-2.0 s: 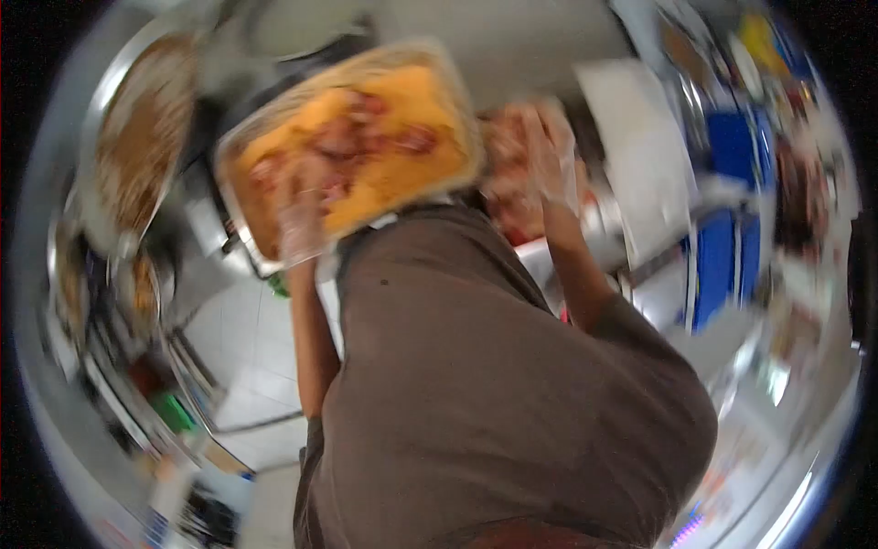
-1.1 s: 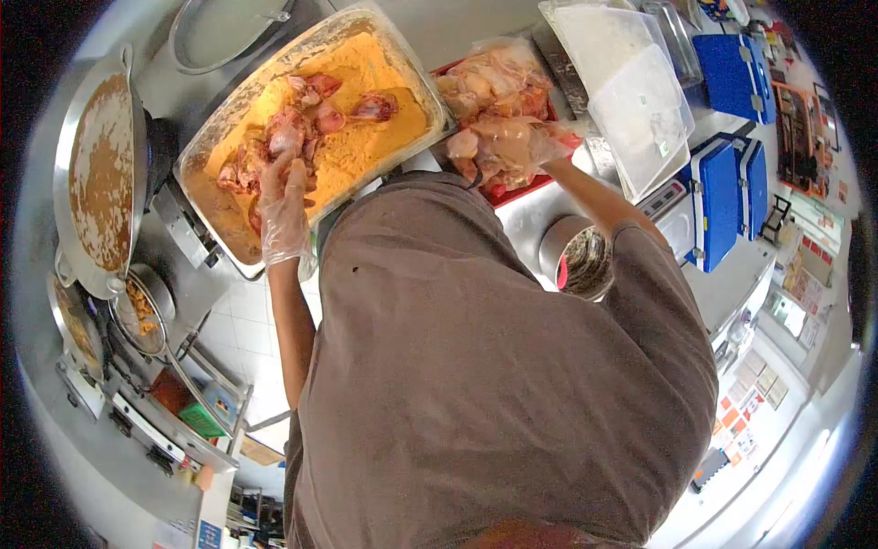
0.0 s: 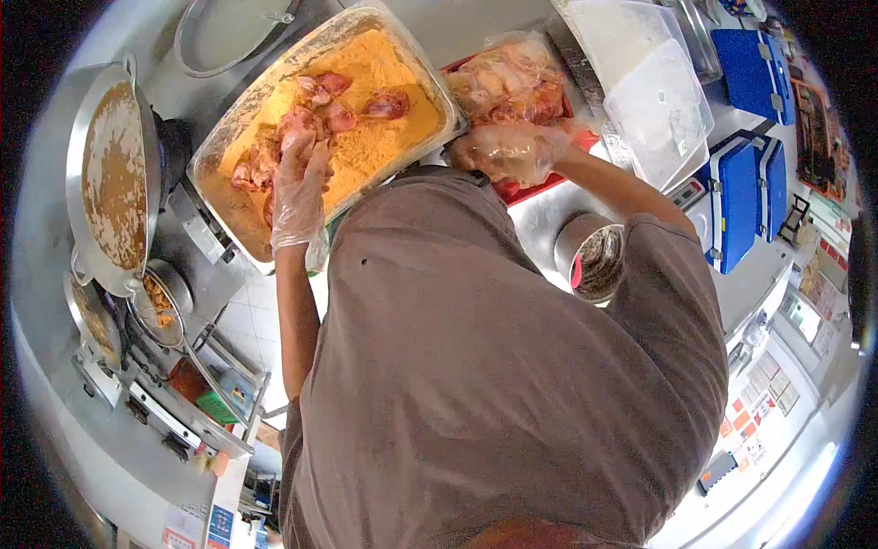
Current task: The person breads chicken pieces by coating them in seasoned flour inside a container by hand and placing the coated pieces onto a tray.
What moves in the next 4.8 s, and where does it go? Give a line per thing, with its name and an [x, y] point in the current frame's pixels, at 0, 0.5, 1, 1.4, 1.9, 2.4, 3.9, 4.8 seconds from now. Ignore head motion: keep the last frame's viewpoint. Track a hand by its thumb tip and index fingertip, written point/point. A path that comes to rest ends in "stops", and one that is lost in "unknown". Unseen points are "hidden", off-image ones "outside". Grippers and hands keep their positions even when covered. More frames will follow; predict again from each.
clear plastic chicken bag: [505, 150] [509, 155] [544, 129] [565, 125] stops
raw chicken piece: hidden hidden hidden [613, 140] [651, 96] [228, 188] [150, 262] [274, 193]
left hand: [324, 149]/[317, 137] [320, 148]/[314, 136] [317, 154]/[313, 144] [313, 155]/[307, 142] [297, 164]/[298, 151] [298, 143]/[290, 119] [222, 150]/[233, 147] [261, 176]/[258, 164]
right hand: [485, 170]/[472, 158] [492, 178]/[471, 162] [544, 149]/[535, 129] [578, 136]/[574, 119] [639, 94]/[638, 77] [313, 138]/[304, 106] [230, 171]/[244, 162] [300, 143]/[310, 148]

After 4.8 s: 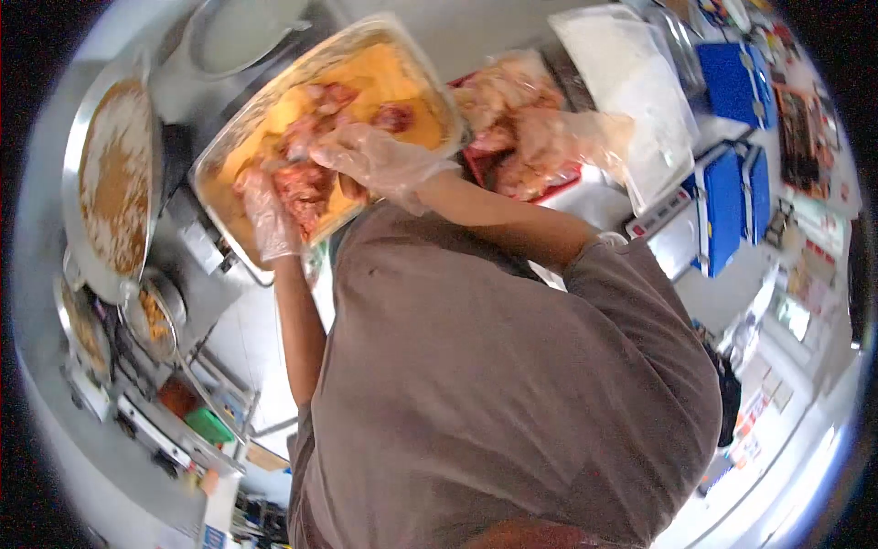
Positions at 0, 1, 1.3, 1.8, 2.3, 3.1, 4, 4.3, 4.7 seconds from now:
clear plastic chicken bag: [573, 139] [553, 139] [532, 150] [529, 155] [532, 152] [519, 114] stops
raw chicken piece: [302, 188] [323, 198] [323, 198] [323, 198] [323, 198] [323, 198] hidden hidden hidden
raw chicken thigh: hidden hidden hidden hidden [483, 108] [442, 129] [263, 168] [265, 157] [272, 158]
left hand: [271, 181]/[267, 169] [285, 193]/[276, 166] [290, 207]/[274, 184] [316, 164]/[322, 142] [502, 113]/[500, 113] [437, 116]/[444, 116] [231, 171]/[250, 154] [275, 151]/[250, 140] [252, 151]/[251, 146]
right hand: [325, 143]/[330, 151] [554, 135]/[552, 126] [511, 152]/[511, 139] [509, 166]/[509, 148] [532, 177]/[532, 151] [459, 134]/[449, 113] [310, 168]/[291, 154] [282, 165]/[271, 137] [285, 157]/[288, 145]

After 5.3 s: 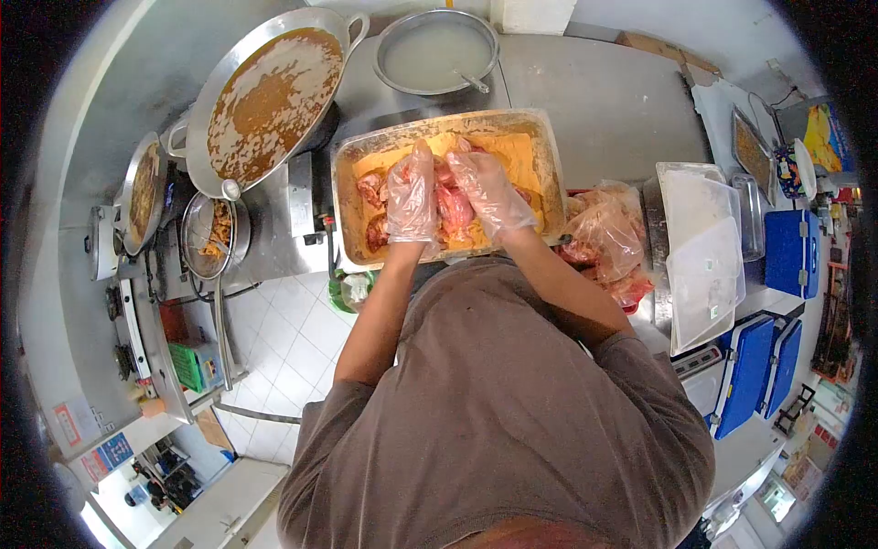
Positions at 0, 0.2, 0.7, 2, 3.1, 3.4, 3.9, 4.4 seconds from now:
raw chicken thigh: [451, 200] [454, 204] [428, 205] [421, 211] [425, 220] [441, 219] [427, 218] [418, 209]
left hand: [426, 150]/[435, 164] [417, 150]/[437, 160] [406, 167]/[430, 164] [395, 175]/[382, 152] [403, 177]/[419, 183] [419, 181]/[448, 192] [409, 185]/[407, 184] [402, 256]/[406, 256]
right hand: [447, 162]/[443, 174] [461, 152]/[446, 161] [466, 167]/[441, 176] [456, 189]/[456, 188] [436, 214]/[437, 204] [446, 195]/[445, 188] [510, 157]/[498, 164] [489, 226]/[503, 212]

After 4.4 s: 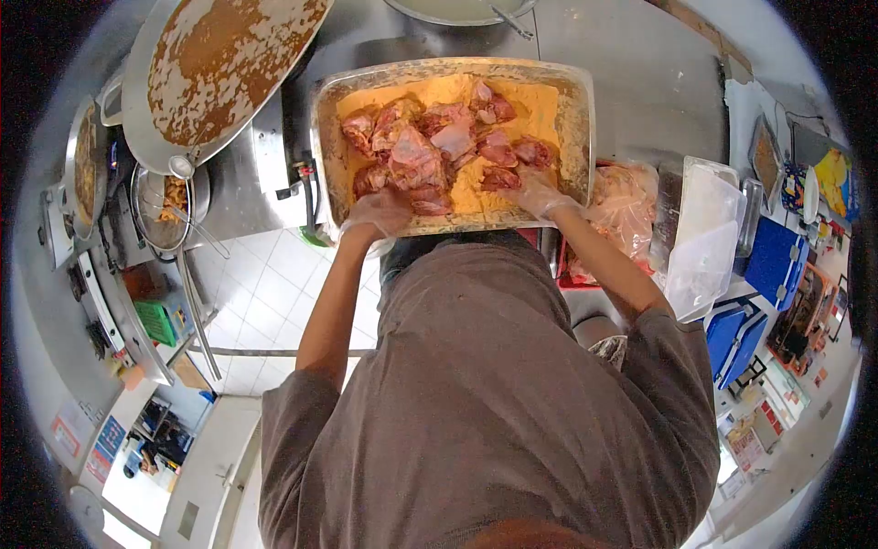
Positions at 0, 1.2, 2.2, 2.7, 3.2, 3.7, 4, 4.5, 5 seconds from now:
dark chicken drumstick: [532, 152] [492, 149] [529, 154] [529, 154] hidden hidden hidden hidden hidden
pile of chicken pieces: [428, 144] [422, 135] [434, 131] [424, 137] [431, 127] [431, 140] [449, 135] [450, 143] [445, 149]
left hand: [397, 213]/[400, 212] [445, 167]/[434, 153] [462, 199]/[456, 200] [422, 184]/[429, 181] [345, 178]/[372, 162] [368, 136]/[375, 146] [430, 125]/[404, 139] [423, 110]/[408, 98] [437, 125]/[420, 120]
right hand: [501, 189]/[515, 170] [487, 136]/[492, 125] [463, 183]/[475, 161] [443, 171]/[449, 160] [358, 154]/[366, 128] [391, 137]/[394, 116] [493, 116]/[494, 104] [481, 89]/[501, 98] [463, 154]/[454, 113]

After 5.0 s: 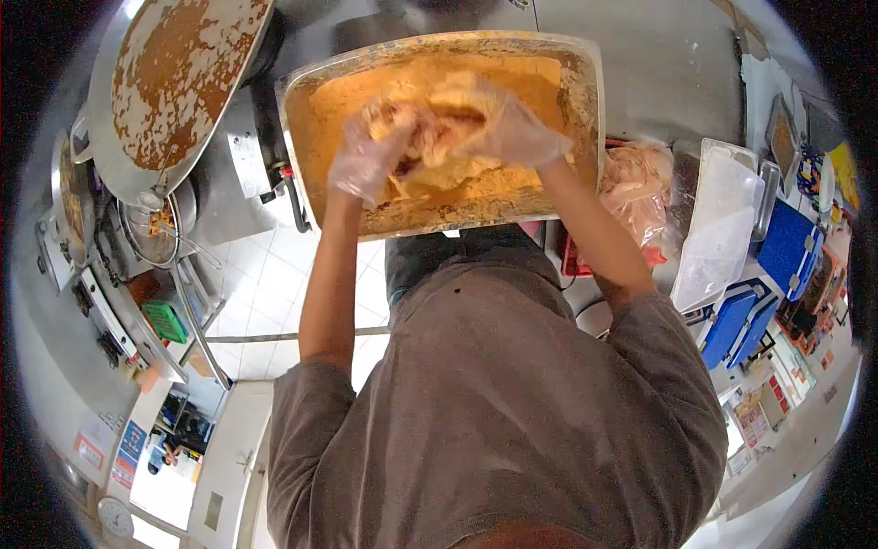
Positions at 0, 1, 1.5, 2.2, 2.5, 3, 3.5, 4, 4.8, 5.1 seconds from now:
pile of chicken pieces: [432, 137] [429, 150] [432, 146] [451, 143] [443, 139] [442, 130] [437, 145] [447, 139] [434, 135] [421, 136]
left hand: [417, 118]/[399, 110] [386, 137]/[382, 129] [400, 110]/[409, 111] [384, 128]/[373, 110] [395, 87]/[375, 94] [417, 85]/[405, 83] [361, 157]/[355, 141] [404, 165]/[406, 157] [388, 154]/[383, 136] [348, 184]/[355, 147]
right hand: [450, 150]/[437, 102] [489, 119]/[496, 125] [463, 162]/[463, 151] [533, 130]/[518, 103] [485, 93]/[492, 76] [454, 110]/[450, 81] [527, 169]/[528, 147] [490, 141]/[486, 152] [435, 178]/[428, 124] [456, 181]/[451, 148]

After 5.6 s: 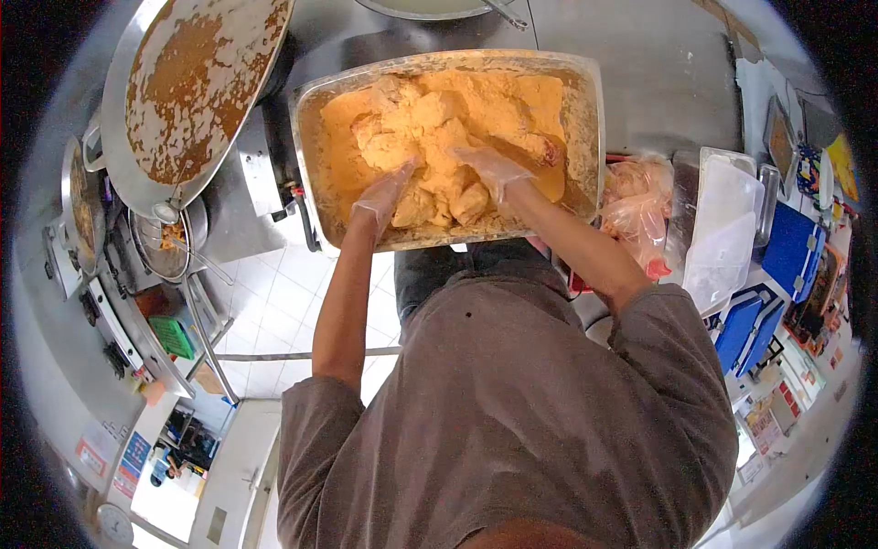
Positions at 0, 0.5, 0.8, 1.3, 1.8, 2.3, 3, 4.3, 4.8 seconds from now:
pile of chicken pieces: [432, 158] [430, 147] [442, 154] [449, 153] [450, 154] [444, 152] [444, 154] [409, 164] [432, 161]
left hand: [411, 161]/[406, 167] [375, 182]/[379, 160] [384, 191]/[376, 194] [432, 171]/[427, 166] [397, 191]/[393, 176] [430, 182]/[426, 173] [371, 181]/[367, 163] [361, 167]/[359, 147] [386, 132]/[377, 118]
right hand: [453, 153]/[457, 147] [457, 192]/[453, 167] [513, 173]/[520, 155] [471, 154]/[465, 138] [521, 183]/[522, 151] [479, 146]/[482, 147] [524, 151]/[523, 142] [399, 137]/[397, 119] [434, 101]/[464, 111]

